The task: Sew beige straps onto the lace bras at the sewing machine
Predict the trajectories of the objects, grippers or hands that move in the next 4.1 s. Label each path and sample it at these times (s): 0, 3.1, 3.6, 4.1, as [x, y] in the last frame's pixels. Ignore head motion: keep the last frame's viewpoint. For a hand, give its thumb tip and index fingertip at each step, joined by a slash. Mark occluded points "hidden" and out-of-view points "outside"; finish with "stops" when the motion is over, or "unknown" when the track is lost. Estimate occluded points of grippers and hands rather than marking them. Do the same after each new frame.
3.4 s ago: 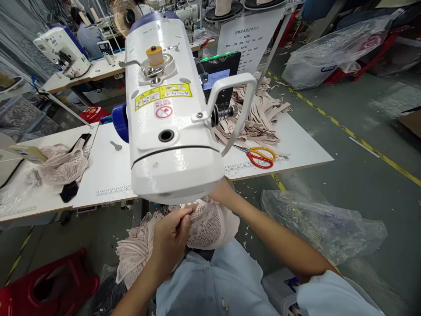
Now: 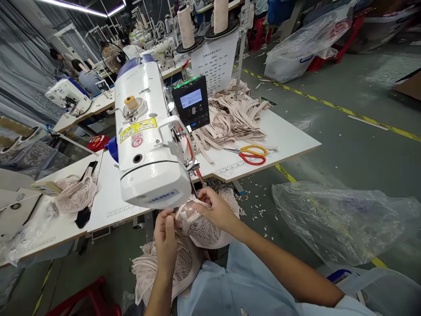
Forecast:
beige lace bra: [203, 226] hidden hidden [185, 245]

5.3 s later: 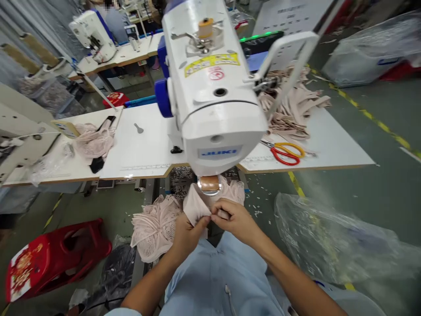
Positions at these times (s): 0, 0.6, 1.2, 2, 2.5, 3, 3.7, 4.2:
beige lace bra: [197, 207] [199, 206] [203, 205] [205, 207] [206, 207] [188, 189] [191, 185] [193, 185]
left hand: [210, 217]/[210, 218] [211, 215]/[210, 216] [213, 216]/[214, 218] [218, 215]/[207, 220] [211, 211]/[210, 204] [200, 212]/[200, 190] [203, 202]/[213, 185] [208, 201]/[214, 182]
right hand: [214, 216]/[214, 217] [215, 216]/[215, 218] [222, 216]/[224, 215] [218, 216]/[216, 216] [225, 210]/[223, 210] [218, 185]/[227, 187] [219, 181]/[215, 179] [221, 182]/[215, 181]

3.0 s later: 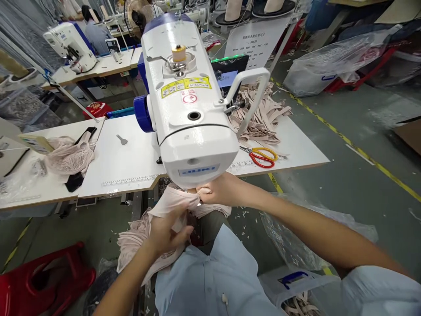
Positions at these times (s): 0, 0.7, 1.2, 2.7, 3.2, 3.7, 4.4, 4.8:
beige lace bra: [174, 204] [178, 198] [180, 198] [186, 204] [183, 205] [181, 202] [215, 219] [205, 232]
left hand: [188, 227]/[186, 203] [191, 214]/[199, 196] [196, 213]/[200, 193] [199, 207]/[197, 189] [203, 208]/[200, 186] [200, 208]/[197, 187] [227, 257]/[219, 223] [206, 226]/[204, 235]
right hand: [204, 196]/[212, 198] [204, 192]/[200, 190] [206, 193]/[201, 193] unknown

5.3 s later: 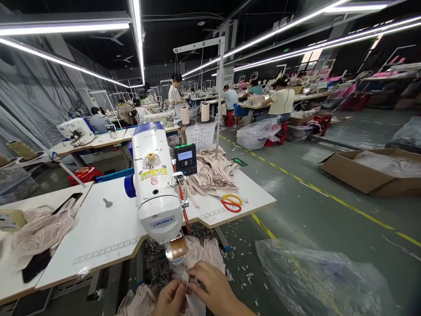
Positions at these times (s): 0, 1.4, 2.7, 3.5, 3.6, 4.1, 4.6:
beige lace bra: [192, 294] [184, 293] [179, 292] [183, 294] [183, 294] [183, 285] [205, 282]
red and yellow scissors: [228, 202] [214, 304] [203, 304] [207, 307] [209, 306] [220, 209] [224, 200]
left hand: [185, 282]/[190, 295] [177, 278]/[182, 293] [174, 282]/[177, 297] [177, 284]/[177, 302] [176, 284]/[176, 302] [173, 279]/[177, 297] [184, 297]/[183, 280]
right hand: [189, 285]/[188, 277] [221, 314]/[212, 295] [206, 311]/[198, 295] [209, 310]/[201, 298] [211, 309]/[204, 297] [217, 226]/[216, 213] [204, 255]/[208, 263]

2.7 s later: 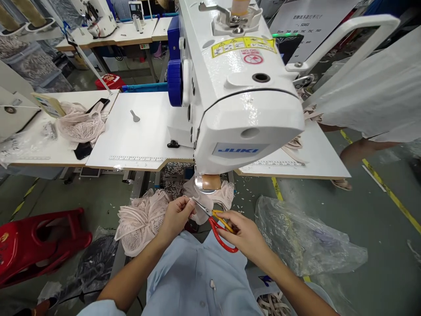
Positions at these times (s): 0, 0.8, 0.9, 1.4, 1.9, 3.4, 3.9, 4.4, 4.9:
beige lace bra: [199, 209] [201, 211] [201, 211] [205, 207] [225, 211] [192, 189] stops
red and yellow scissors: [218, 224] [221, 227] [223, 227] [273, 156] [285, 148] stops
left hand: [195, 201]/[194, 211] [197, 203]/[194, 213] [197, 203]/[193, 214] [196, 200]/[197, 212] [203, 214]/[201, 201] [205, 202]/[207, 180] [204, 200]/[207, 181] [203, 200]/[207, 179] [199, 201]/[195, 176]
right hand: [219, 228]/[214, 216] [222, 228]/[216, 218] [223, 228]/[218, 218] [260, 172]/[264, 158] [233, 192]/[234, 199] unknown

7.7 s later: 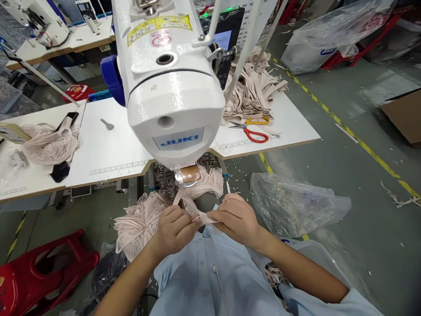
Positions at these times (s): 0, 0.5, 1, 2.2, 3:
beige lace bra: [201, 215] [211, 211] [282, 219] [142, 238] [153, 221]
beige lace bra: [207, 181] [207, 181] [207, 181] hidden [238, 234]
left hand: [196, 220]/[199, 225] [200, 218]/[188, 199] [177, 211]/[181, 207] [135, 257]/[137, 270] [203, 196]/[203, 206]
right hand: [213, 213]/[210, 218] [209, 203]/[206, 205] [358, 186]/[308, 172] unknown

